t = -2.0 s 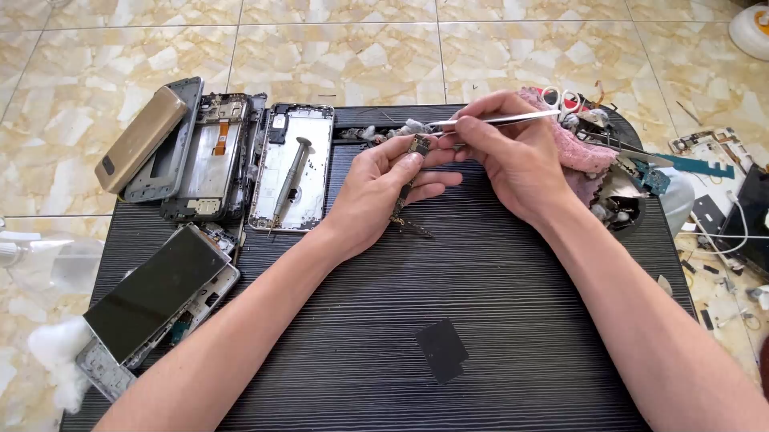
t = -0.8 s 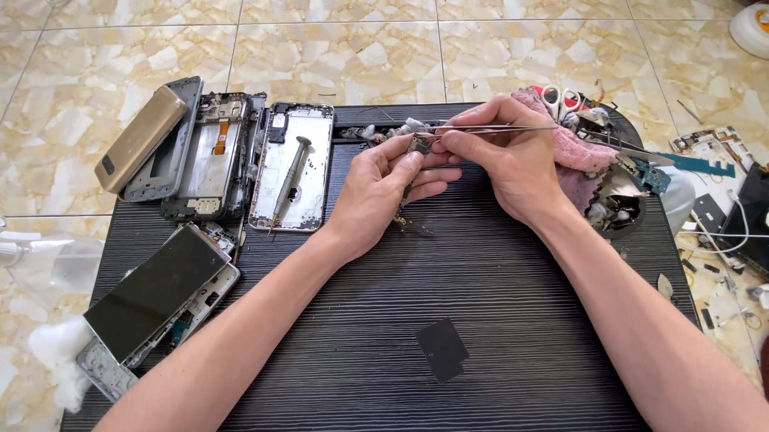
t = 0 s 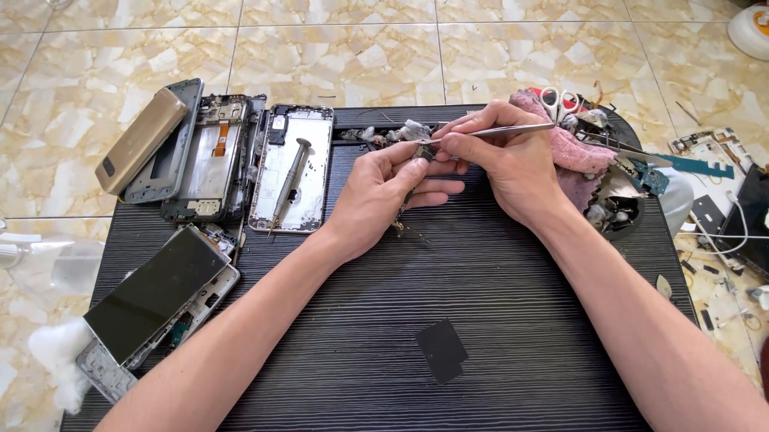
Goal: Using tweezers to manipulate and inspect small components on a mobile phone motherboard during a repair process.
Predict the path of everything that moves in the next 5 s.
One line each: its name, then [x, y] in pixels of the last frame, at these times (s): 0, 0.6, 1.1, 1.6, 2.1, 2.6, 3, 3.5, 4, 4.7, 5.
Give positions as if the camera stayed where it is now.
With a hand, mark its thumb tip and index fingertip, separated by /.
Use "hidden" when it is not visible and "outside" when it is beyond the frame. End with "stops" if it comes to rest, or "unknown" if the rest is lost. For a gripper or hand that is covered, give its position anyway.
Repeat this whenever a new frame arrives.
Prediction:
right hand: [440, 141]/[455, 134] [442, 136]/[456, 126] [442, 143]/[459, 133] [445, 138]/[459, 133] [445, 136]/[459, 132] [441, 143]/[455, 131] [441, 142]/[454, 136] [443, 139]/[457, 135] [443, 133]/[459, 131] [450, 123]/[466, 126] [453, 121]/[468, 126]

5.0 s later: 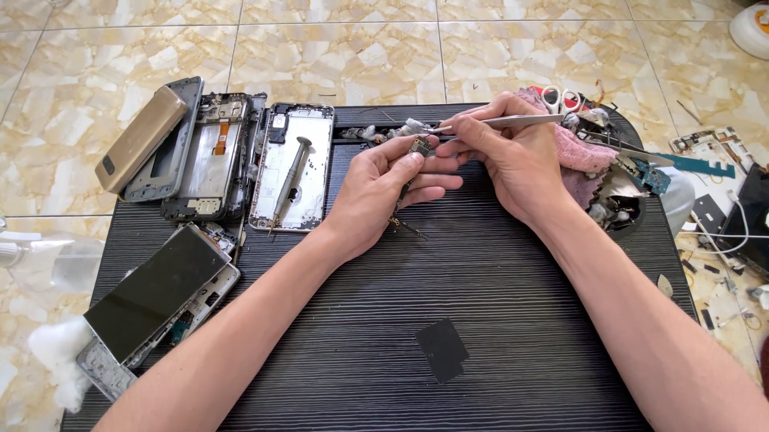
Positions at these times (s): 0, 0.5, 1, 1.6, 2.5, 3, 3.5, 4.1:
right hand: [453, 119]/[469, 125] [461, 115]/[475, 121] [468, 110]/[481, 117] [458, 110]/[475, 111] [461, 106]/[473, 101] [462, 112]/[466, 116] [465, 109]/[467, 120] [454, 127]/[473, 135]

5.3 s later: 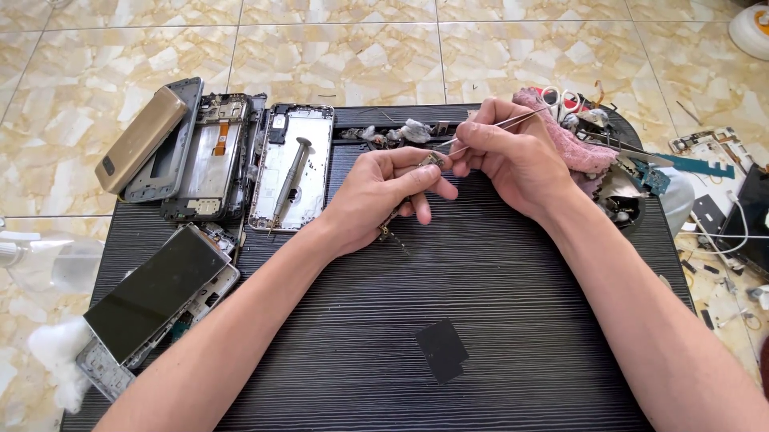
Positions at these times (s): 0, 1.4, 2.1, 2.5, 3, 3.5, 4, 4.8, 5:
right hand: [461, 128]/[477, 140] [463, 141]/[485, 145] [460, 145]/[479, 141] [461, 142]/[478, 138] [464, 130]/[479, 136] [464, 132]/[482, 142] [460, 139]/[480, 138] stops

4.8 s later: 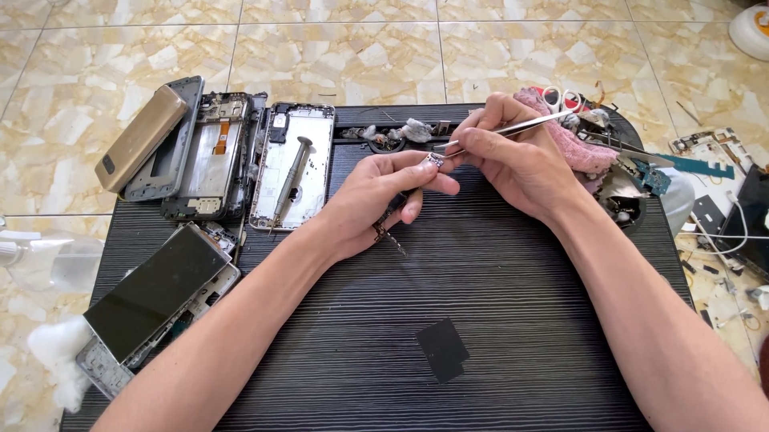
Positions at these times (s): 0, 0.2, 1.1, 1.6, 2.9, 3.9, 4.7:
left hand: [433, 164]/[453, 161] [434, 169]/[453, 167] [434, 165]/[454, 157] [433, 165]/[454, 159] [443, 171]/[461, 160] [437, 166]/[445, 146] [421, 156]/[431, 135]
right hand: [462, 135]/[479, 138] [460, 140]/[481, 139] [463, 134]/[469, 134] [465, 128]/[480, 140] [469, 110]/[482, 133] [479, 111]/[483, 119] [498, 85]/[463, 105]

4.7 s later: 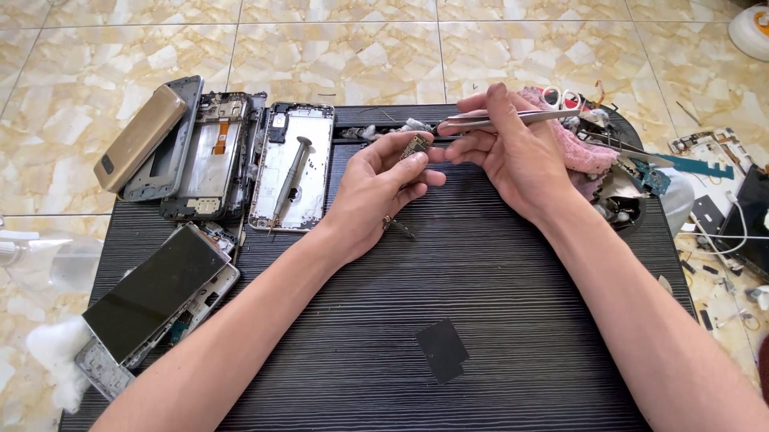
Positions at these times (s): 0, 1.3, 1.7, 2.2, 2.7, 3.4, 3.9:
narrow dark phone circuit board: [400, 190] [405, 201] [402, 202] [403, 202] [404, 202] [405, 207] [413, 209]
left hand: [421, 156]/[430, 135] [436, 173]/[443, 144] [435, 176]/[446, 148] [439, 174]/[451, 148] [441, 174]/[451, 151] [441, 179]/[453, 154] [442, 187]/[458, 161]
right hand: [498, 85]/[462, 105] [466, 123]/[480, 130] [466, 126]/[482, 133] [469, 122]/[484, 130] [468, 124]/[484, 131] [460, 133]/[486, 138] [462, 139]/[489, 143]

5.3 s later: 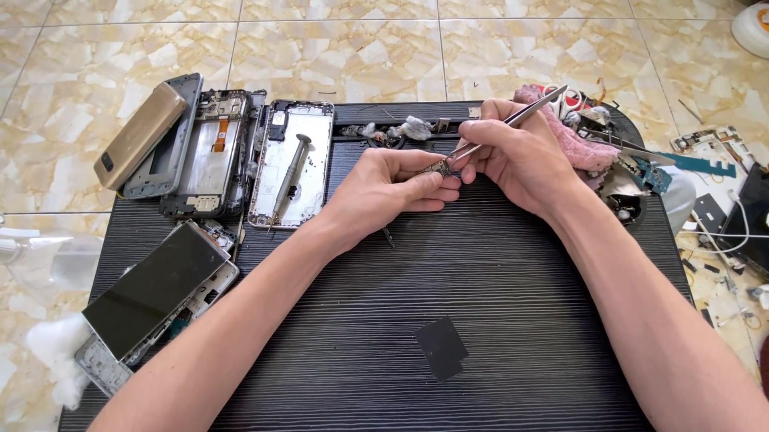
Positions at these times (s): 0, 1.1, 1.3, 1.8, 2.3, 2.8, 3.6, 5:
metal tweezers: [506, 124] [504, 127] [504, 129] [502, 132] [505, 126] [505, 125] [496, 137] [507, 166]
left hand: [442, 176]/[457, 158] [436, 164]/[453, 151] [432, 165]/[449, 153] [429, 163]/[446, 151] [430, 155]/[448, 142] [422, 152]/[441, 138] [420, 156]/[430, 134] [418, 147]/[430, 134]
right hand: [462, 127]/[486, 138] [458, 125]/[474, 132] [455, 126]/[470, 135] [453, 133]/[467, 142] [461, 127]/[474, 134] [462, 121]/[476, 132] [447, 149]/[453, 128] [455, 151]/[436, 143]

